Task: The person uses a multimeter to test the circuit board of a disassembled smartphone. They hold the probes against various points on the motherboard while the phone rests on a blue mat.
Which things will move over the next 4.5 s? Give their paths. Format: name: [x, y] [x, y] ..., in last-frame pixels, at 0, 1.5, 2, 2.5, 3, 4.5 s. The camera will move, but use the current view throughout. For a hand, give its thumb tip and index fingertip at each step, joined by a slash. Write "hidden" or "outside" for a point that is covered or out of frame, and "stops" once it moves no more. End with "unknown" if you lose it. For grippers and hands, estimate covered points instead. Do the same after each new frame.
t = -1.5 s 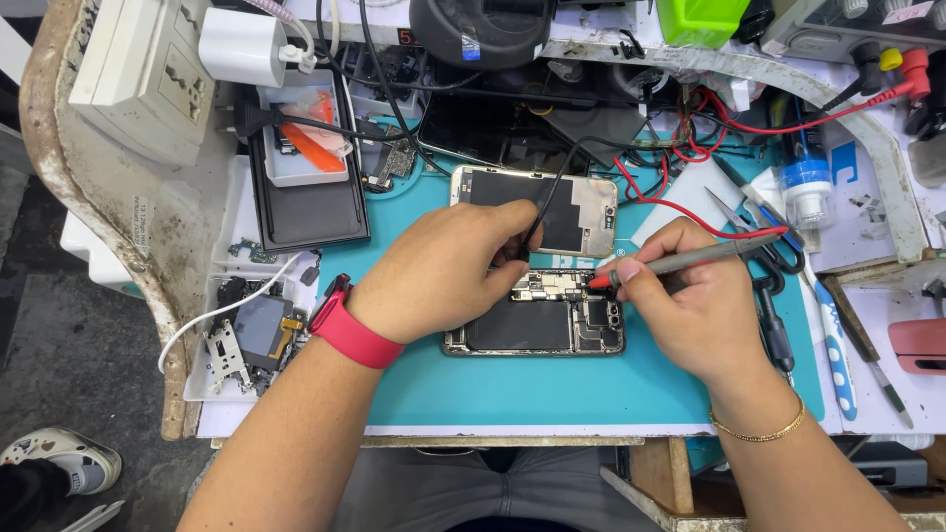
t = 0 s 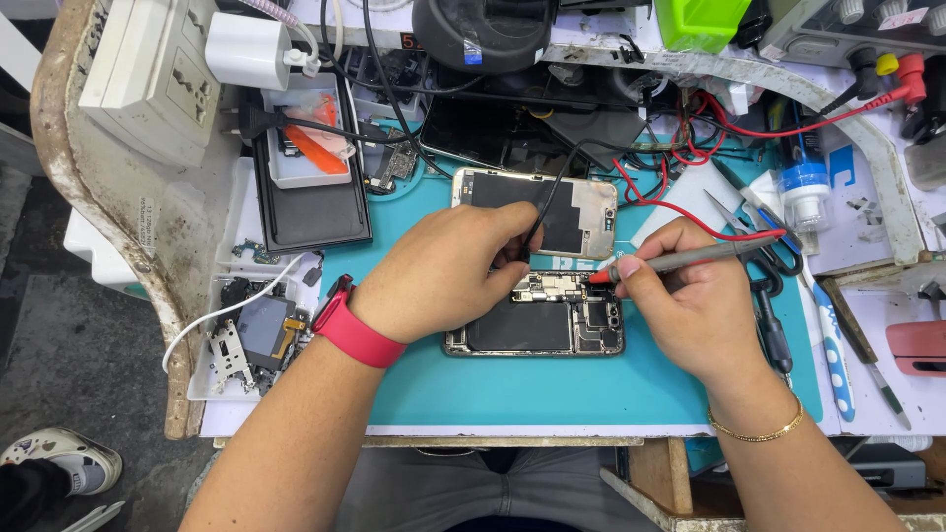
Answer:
red-tipped gray multimeter probe: [677, 260] [672, 259] [671, 261] [665, 261] [663, 274] [660, 275]
right hand: [623, 262]/[632, 267] [621, 260]/[619, 268] [620, 258]/[617, 267] [615, 259]/[614, 265] [614, 274]/[615, 283] [610, 277]/[609, 284]

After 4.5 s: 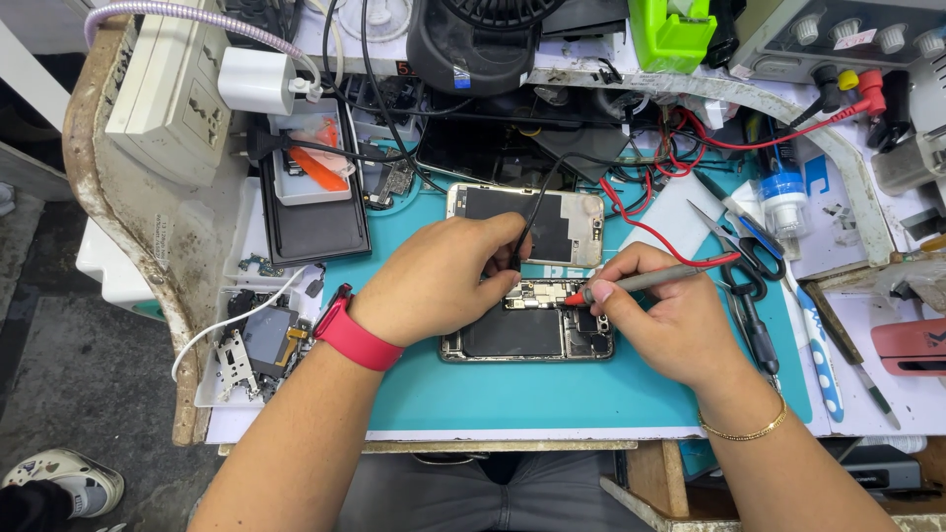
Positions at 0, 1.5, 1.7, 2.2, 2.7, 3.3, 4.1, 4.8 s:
red-tipped gray multimeter probe: [645, 281] [644, 281] [644, 279] [617, 300] [610, 306] stops
right hand: [597, 284]/[597, 291] [597, 285]/[595, 290] [596, 287]/[596, 290] [582, 307]/[570, 296] [576, 315]/[562, 302] stops

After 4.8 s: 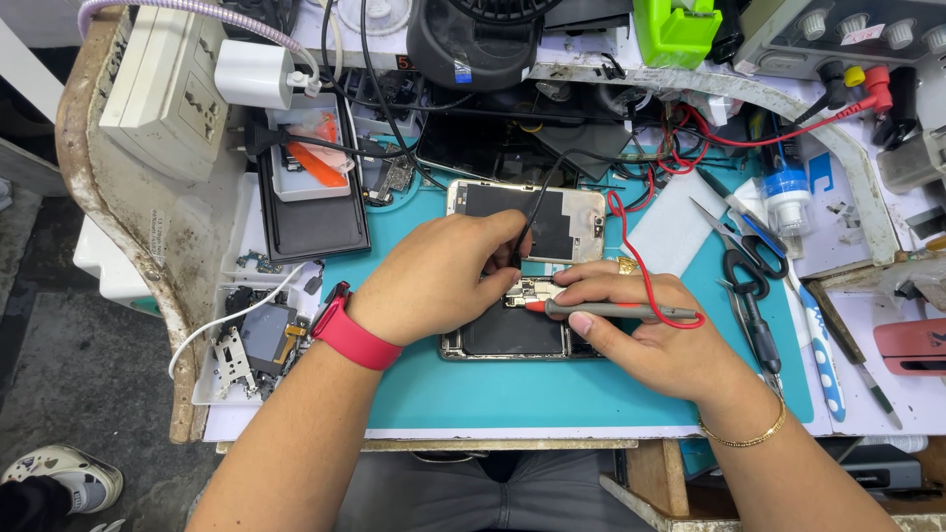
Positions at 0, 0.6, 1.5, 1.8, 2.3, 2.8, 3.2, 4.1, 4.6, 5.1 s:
red-tipped gray multimeter probe: [608, 309] [608, 306] [607, 308] [605, 307] [607, 307] [607, 307] [607, 307] [607, 305] [622, 292] [618, 288]
right hand: [576, 314]/[562, 301] [576, 310]/[562, 297] [574, 310]/[560, 297] [573, 312]/[559, 299] [573, 313]/[559, 299] [574, 311]/[560, 298] [574, 311]/[559, 298] [575, 311]/[560, 297] [584, 298]/[574, 288] [586, 292]/[582, 278]

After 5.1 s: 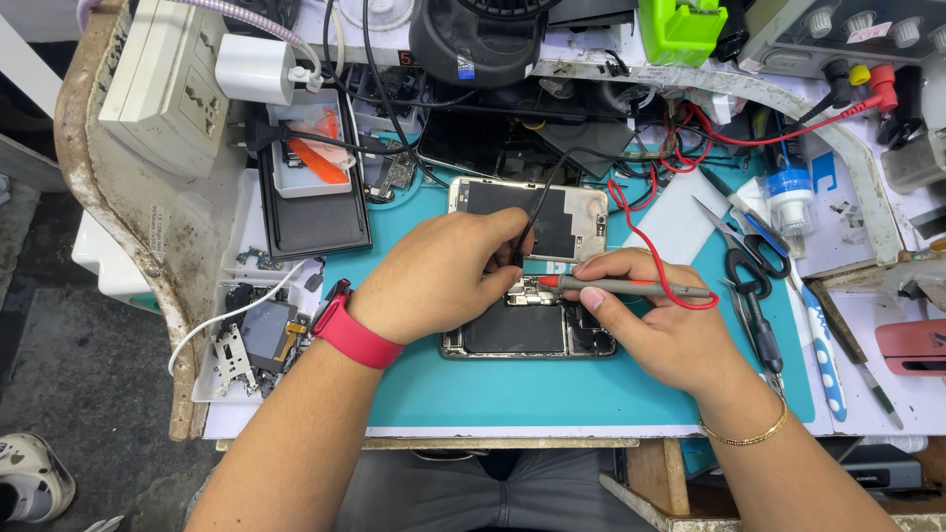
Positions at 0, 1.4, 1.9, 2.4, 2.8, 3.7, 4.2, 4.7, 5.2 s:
red-tipped gray multimeter probe: [621, 287] [646, 254] [640, 247] [632, 253] stops
black multimeter probe: [519, 248] [519, 249] [519, 249] [519, 249] [519, 248] [518, 250] [518, 249] [518, 249] [557, 259]
right hand: [588, 290]/[584, 277] [619, 256]/[606, 252] [612, 256]/[613, 239] [603, 267]/[604, 251] stops

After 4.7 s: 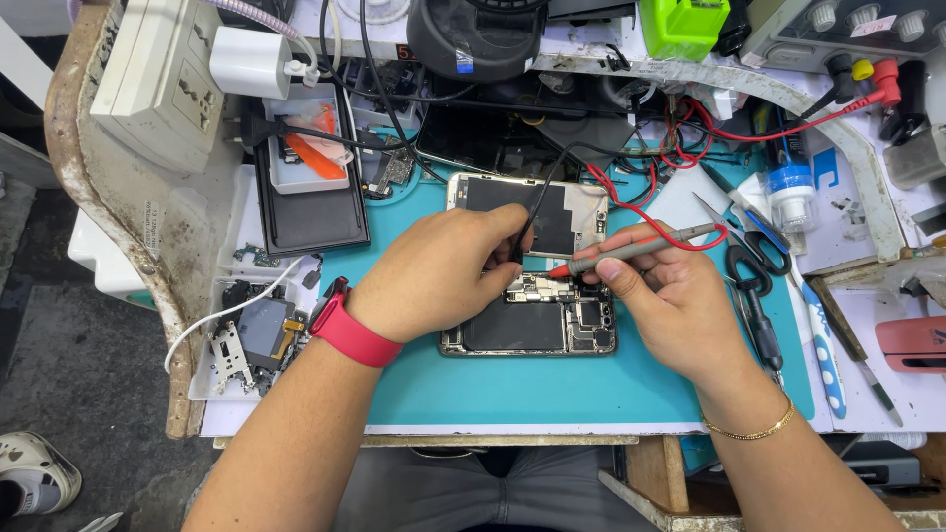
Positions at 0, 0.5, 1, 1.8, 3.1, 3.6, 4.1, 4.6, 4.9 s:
black multimeter probe: [517, 245] [557, 255] [569, 255] [564, 253] [521, 249] stops
left hand: [508, 270]/[528, 236] [508, 271]/[537, 251] [508, 279]/[535, 265] [510, 278]/[538, 261] [512, 269]/[530, 245] stops

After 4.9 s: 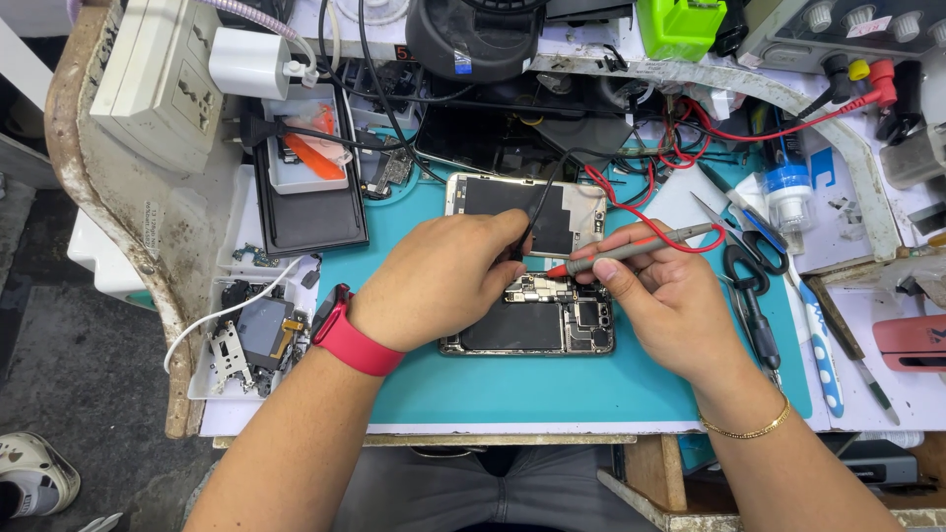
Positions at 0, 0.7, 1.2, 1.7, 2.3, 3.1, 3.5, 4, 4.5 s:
red-tipped gray multimeter probe: [627, 250] [626, 249] [628, 249] [630, 248] [634, 247] [636, 247] [654, 248] [639, 282] [637, 280]
right hand: [599, 267]/[599, 251] [600, 265]/[600, 252] [600, 263]/[599, 250] [601, 263]/[600, 251] [603, 262]/[604, 247] [606, 261]/[607, 247] [619, 259]/[626, 247] [596, 284]/[622, 285] [594, 281]/[615, 278]

